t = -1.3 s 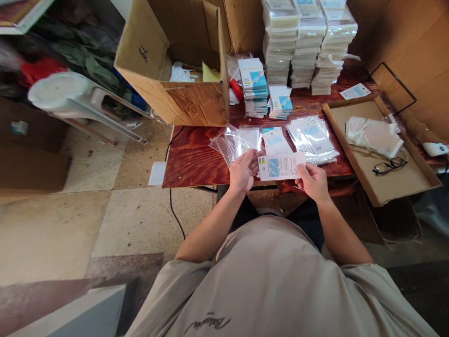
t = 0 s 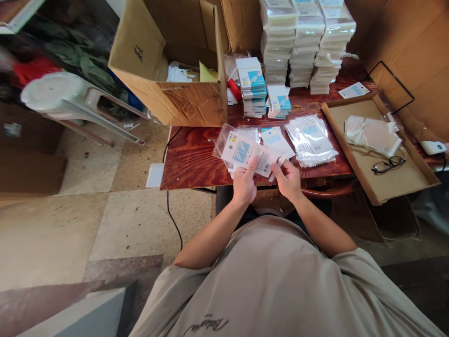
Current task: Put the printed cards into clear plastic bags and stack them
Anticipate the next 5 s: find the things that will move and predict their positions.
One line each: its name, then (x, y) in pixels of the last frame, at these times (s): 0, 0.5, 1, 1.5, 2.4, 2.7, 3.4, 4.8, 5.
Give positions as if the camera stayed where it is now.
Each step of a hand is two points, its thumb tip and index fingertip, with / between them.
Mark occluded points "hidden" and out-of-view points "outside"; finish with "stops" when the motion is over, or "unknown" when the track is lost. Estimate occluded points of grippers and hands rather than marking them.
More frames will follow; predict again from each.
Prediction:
printed blue and white card: (252, 155) (318, 137) (311, 136) (311, 136) (311, 136) (311, 136) (311, 136) hidden hidden
clear plastic bag: (246, 153) (318, 137) (311, 136) (311, 136) (311, 136) (311, 136) (311, 136) hidden hidden
printed blue and white card: (277, 142) (277, 142) (276, 145) (279, 152) (271, 162) (271, 150) (266, 142) (320, 128) (317, 122)
clear plastic bag: hidden (247, 149) (244, 147) (239, 131) (237, 143) (250, 140) (263, 142) (318, 129) (316, 122)
left hand: (257, 158)/(258, 156) (248, 153)/(236, 146) (243, 150)/(237, 152) (249, 139)/(245, 145) (259, 154)/(258, 154) (259, 155)/(259, 163) (277, 163)/(274, 163) (308, 138)/(308, 140) (306, 132)/(304, 138)
right hand: (272, 165)/(271, 167) (329, 142)/(330, 148) (280, 155)/(289, 151) (293, 151)/(293, 156) (280, 154)/(276, 157) (282, 151)/(286, 161) unknown

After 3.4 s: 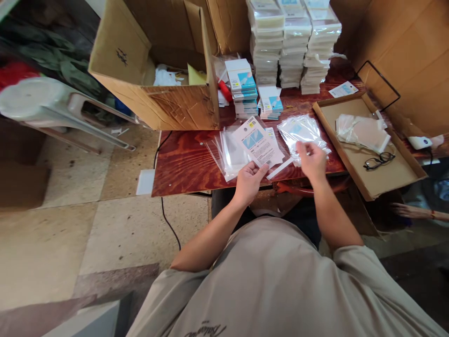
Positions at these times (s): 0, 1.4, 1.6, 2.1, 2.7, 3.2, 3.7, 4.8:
printed blue and white card: (257, 144) (313, 128) (310, 122) (306, 136) stops
clear plastic bag: (256, 143) (312, 128) (309, 122) (305, 136) stops
printed blue and white card: hidden (268, 143) (268, 143) (268, 143) (268, 143) (268, 143) (269, 146) (276, 164)
clear plastic bag: hidden (241, 148) (241, 148) (241, 148) (241, 148) (237, 149) (227, 136) (231, 150)
left hand: (271, 164)/(269, 164) (302, 138)/(303, 139) (300, 131)/(299, 138) (308, 142)/(301, 136) (252, 145)/(240, 139) (230, 153)/(226, 158) (237, 147)/(232, 146) (263, 160)/(263, 163)

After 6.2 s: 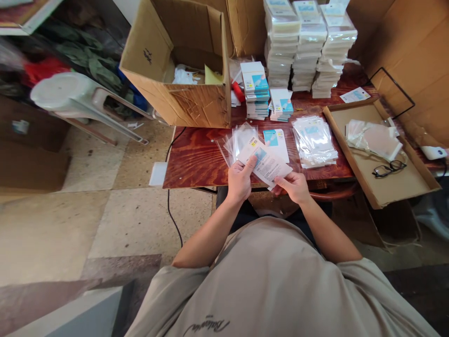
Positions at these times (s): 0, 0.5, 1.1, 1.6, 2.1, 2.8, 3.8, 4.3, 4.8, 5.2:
printed blue and white card: (265, 163) (265, 153) (314, 139) (314, 138) (314, 138) (314, 138) (314, 138) (314, 138) hidden hidden
clear plastic bag: (256, 155) (264, 152) (314, 139) (314, 138) (314, 138) (314, 138) (314, 138) (314, 138) hidden hidden
printed blue and white card: (276, 144) (276, 144) (276, 144) (276, 144) (278, 146) (281, 164) (261, 154) (258, 155) (294, 143) (314, 137)
clear plastic bag: hidden hidden (248, 150) (246, 145) (247, 144) (244, 140) (243, 147) (255, 152) (290, 143) (314, 137)
left hand: (257, 156)/(257, 155) (273, 165)/(268, 161) (243, 152)/(231, 146) (235, 148)/(233, 152) (241, 147)/(238, 147) (256, 143)/(254, 151) (262, 157)/(263, 158) (263, 161)/(260, 159) (248, 149)/(237, 143) (237, 146)/(235, 152)
right hand: (274, 178)/(274, 182) (277, 170)/(283, 178) (313, 142)/(318, 134) (280, 161)/(280, 164) (285, 157)/(280, 157) (293, 163)/(295, 167) (281, 166)/(284, 174) (275, 168)/(281, 175) unknown

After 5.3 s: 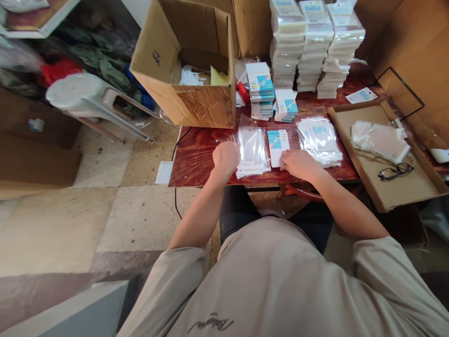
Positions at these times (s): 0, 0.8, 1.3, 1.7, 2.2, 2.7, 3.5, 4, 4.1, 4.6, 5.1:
printed blue and white card: (279, 147) (279, 147) (276, 150) (275, 149) (277, 151) (278, 152) (272, 148) (283, 142) (281, 168) (277, 168) (256, 151)
clear plastic bag: (251, 141) (247, 138) (242, 143) (242, 144) (242, 145) (241, 140) (235, 146) (234, 144) (234, 144) (243, 147) (248, 145)
left hand: (239, 146)/(237, 153) (252, 145)/(251, 150) (249, 145)/(245, 153) (250, 146)/(246, 155) (249, 145)/(246, 152) (248, 142)/(245, 149) (243, 147)/(240, 154) (242, 146)/(240, 153) (244, 145)/(241, 152) (263, 154)/(259, 159) (264, 155)/(262, 152)

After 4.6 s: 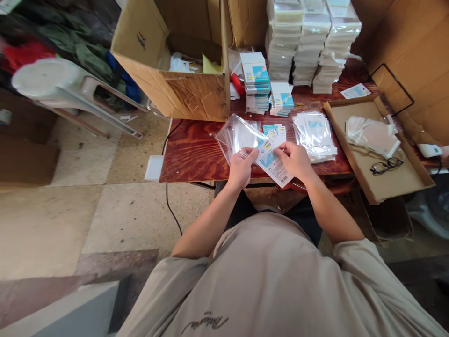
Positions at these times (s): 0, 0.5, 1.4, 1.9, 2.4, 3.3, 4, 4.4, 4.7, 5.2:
printed blue and white card: (274, 162) (253, 143) (274, 139) (315, 132) stops
clear plastic bag: (239, 139) (244, 137) (274, 139) (315, 132) stops
printed blue and white card: hidden hidden hidden (277, 143) (276, 143) (277, 137) (274, 162) (274, 157) (263, 151) (256, 153)
clear plastic bag: hidden hidden hidden (245, 141) (244, 137) (238, 137) (235, 136) (236, 137) (232, 139) (252, 150)
left hand: (260, 147)/(256, 152) (261, 148)/(258, 145) (280, 164)/(277, 164) (240, 145)/(231, 145) (234, 139)/(234, 143) (245, 136)/(241, 143) (251, 137)/(248, 144) (258, 145)/(254, 150) (252, 145)/(250, 144) (262, 157)/(262, 155)
right hand: (273, 149)/(275, 153) (275, 155)/(280, 161) (289, 148)/(292, 141) (289, 152)/(291, 146) (284, 164)/(282, 165) (286, 150)/(289, 155) (285, 157)/(289, 163) (285, 153)/(288, 159) (282, 163)/(284, 163) (273, 168)/(273, 164)

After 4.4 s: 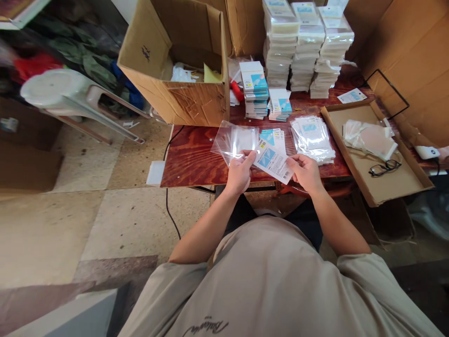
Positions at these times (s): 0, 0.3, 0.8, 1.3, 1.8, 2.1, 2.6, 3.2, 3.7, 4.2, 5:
printed blue and white card: (273, 161) (262, 156) (255, 157) (265, 158) (311, 139) (311, 138) (311, 138) (311, 138) (311, 138) (311, 138) hidden
clear plastic bag: (236, 143) (232, 145) (251, 155) (264, 157) (311, 139) (311, 138) (311, 138) (311, 138) (311, 138) (311, 138) hidden
printed blue and white card: hidden hidden (274, 143) (274, 143) (274, 143) (274, 143) (273, 143) (269, 171) (272, 162) (255, 152) (315, 133)
clear plastic bag: hidden hidden hidden hidden (247, 148) (244, 144) (235, 139) (233, 139) (238, 142) (251, 149) (315, 133)
left hand: (257, 150)/(253, 155) (251, 150)/(249, 149) (261, 161)/(261, 159) (272, 165)/(269, 162) (243, 150)/(232, 147) (237, 148)/(232, 152) (242, 146)/(237, 148) (244, 141)/(241, 147) (260, 148)/(257, 154) (266, 158)/(264, 153) (249, 152)/(240, 144)
right hand: (284, 158)/(286, 163) (280, 167)/(283, 167) (272, 172)/(272, 168) (277, 166)/(281, 162) (301, 145)/(303, 140) (272, 167)/(273, 161) (263, 160)/(271, 161) (291, 160)/(290, 170) (287, 159)/(285, 167) (273, 170)/(280, 156) (320, 139)/(328, 132)

